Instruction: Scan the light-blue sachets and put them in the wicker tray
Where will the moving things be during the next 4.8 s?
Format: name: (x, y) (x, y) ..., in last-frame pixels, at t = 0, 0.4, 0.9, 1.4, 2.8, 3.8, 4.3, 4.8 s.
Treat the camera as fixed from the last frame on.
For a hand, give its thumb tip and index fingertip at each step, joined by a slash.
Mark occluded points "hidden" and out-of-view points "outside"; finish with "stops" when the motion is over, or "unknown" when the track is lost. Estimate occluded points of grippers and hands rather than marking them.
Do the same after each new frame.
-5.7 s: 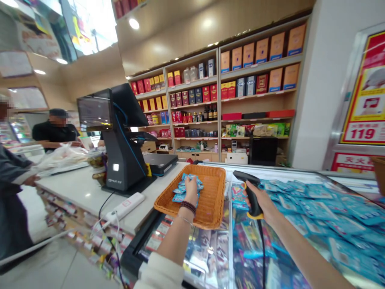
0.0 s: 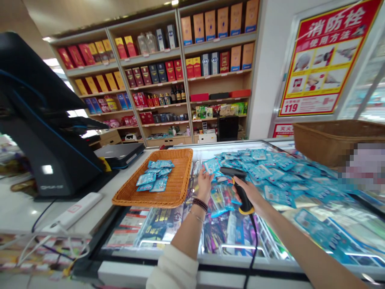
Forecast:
black and yellow barcode scanner: (240, 188) (240, 188) (235, 175) (209, 174) (246, 184) (244, 186) (233, 170) (222, 170)
light-blue sachet: (212, 166) (212, 166) (207, 160) (147, 176) hidden hidden hidden hidden
light-blue sachet: hidden hidden hidden hidden (219, 170) (217, 171) (204, 162) (149, 187)
left hand: (210, 170)/(206, 169) (210, 169)/(207, 168) (203, 164)/(200, 162) (148, 171)/(141, 168) (219, 176)/(215, 169) (215, 176)/(212, 170) (205, 168)/(199, 161) (143, 179)/(139, 166)
right hand: (230, 175)/(234, 184) (230, 177)/(235, 184) (228, 166)/(228, 172) (201, 164)/(204, 171) (238, 172)/(239, 179) (235, 174)/(238, 184) (227, 160)/(228, 166) (215, 161)/(217, 167)

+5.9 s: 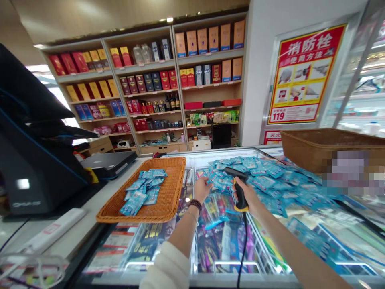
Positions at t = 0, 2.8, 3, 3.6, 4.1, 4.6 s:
black and yellow barcode scanner: (239, 187) (209, 175) (202, 178) (243, 177) (235, 187) (234, 189)
light-blue sachet: (217, 181) (167, 173) (150, 183) hidden hidden hidden
left hand: (212, 184)/(210, 181) (162, 171)/(157, 172) (144, 180)/(138, 177) (211, 177)/(209, 170) (216, 182)/(209, 179) (199, 173)/(195, 175)
right hand: (232, 175)/(233, 182) (202, 166)/(203, 172) (196, 168)/(197, 175) (237, 167)/(238, 173) (229, 175)/(229, 184) (228, 177)/(228, 185)

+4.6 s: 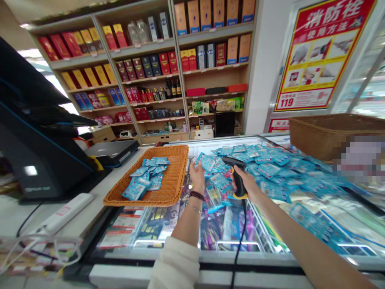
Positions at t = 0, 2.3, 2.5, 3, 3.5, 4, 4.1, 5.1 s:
black and yellow barcode scanner: (238, 176) (219, 163) (239, 167) (235, 177) (233, 180) (232, 180) (233, 181) (195, 166)
light-blue sachet: hidden hidden hidden (212, 167) (214, 169) (214, 169) (215, 169) (149, 165)
left hand: (202, 160)/(198, 162) (180, 164)/(181, 155) (216, 176)/(213, 167) (214, 172)/(204, 166) (210, 169)/(206, 167) (210, 168)/(205, 167) (211, 168)/(206, 167) (152, 165)/(142, 155)
right hand: (231, 164)/(231, 172) (213, 152)/(213, 160) (233, 156)/(232, 163) (227, 165)/(228, 173) (224, 168)/(227, 178) (224, 168)/(227, 178) (224, 168)/(227, 178) (188, 155)/(190, 163)

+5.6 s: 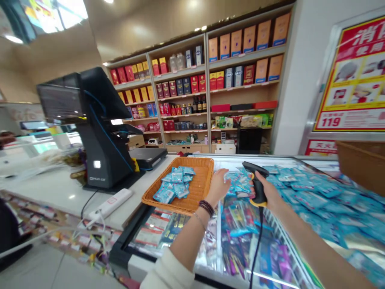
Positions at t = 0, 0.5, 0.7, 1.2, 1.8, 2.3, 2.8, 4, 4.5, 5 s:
black and yellow barcode scanner: (257, 181) (265, 194) (264, 193) (264, 193) (259, 200) (259, 200) (239, 180) (298, 192) (277, 194) (269, 196)
light-blue sachet: hidden hidden hidden (230, 179) (226, 178) (226, 178) (207, 162) hidden hidden hidden
left hand: (228, 179)/(230, 171) (233, 180)/(235, 171) (234, 183)/(229, 176) (236, 184)/(228, 178) (226, 180)/(222, 176) (228, 179)/(223, 176) (209, 166)/(205, 162) (277, 186)/(260, 178) (246, 180)/(241, 187) (241, 180)/(237, 179)
right hand: (254, 170)/(253, 177) (259, 182)/(258, 188) (258, 180)/(257, 188) (257, 180)/(258, 189) (248, 186)/(250, 195) (248, 186)/(251, 196) (233, 169)/(233, 176) (293, 179)/(291, 186) (271, 180)/(270, 188) (262, 183)/(261, 191)

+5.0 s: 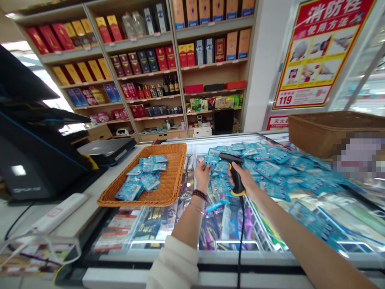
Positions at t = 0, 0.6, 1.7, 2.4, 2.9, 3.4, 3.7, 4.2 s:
black and yellow barcode scanner: (235, 172) (235, 171) (235, 173) (235, 169) (193, 159) (227, 159) (243, 168) (229, 176)
light-blue sachet: (213, 157) (213, 157) (211, 159) (209, 158) (155, 159) hidden hidden hidden
light-blue sachet: (221, 185) (221, 185) (221, 185) (221, 185) (221, 185) (221, 185) (221, 185) (198, 167)
left hand: (212, 160)/(209, 161) (212, 162)/(209, 161) (213, 162)/(209, 165) (210, 159)/(207, 163) (157, 159)/(154, 161) (197, 163)/(196, 155) (226, 191)/(219, 176) (199, 165)/(197, 165)
right hand: (229, 161)/(229, 168) (228, 161)/(230, 169) (228, 163)/(229, 170) (229, 158)/(228, 164) (189, 151)/(188, 156) (221, 148)/(221, 155) (239, 155)/(238, 163) (223, 163)/(223, 170)

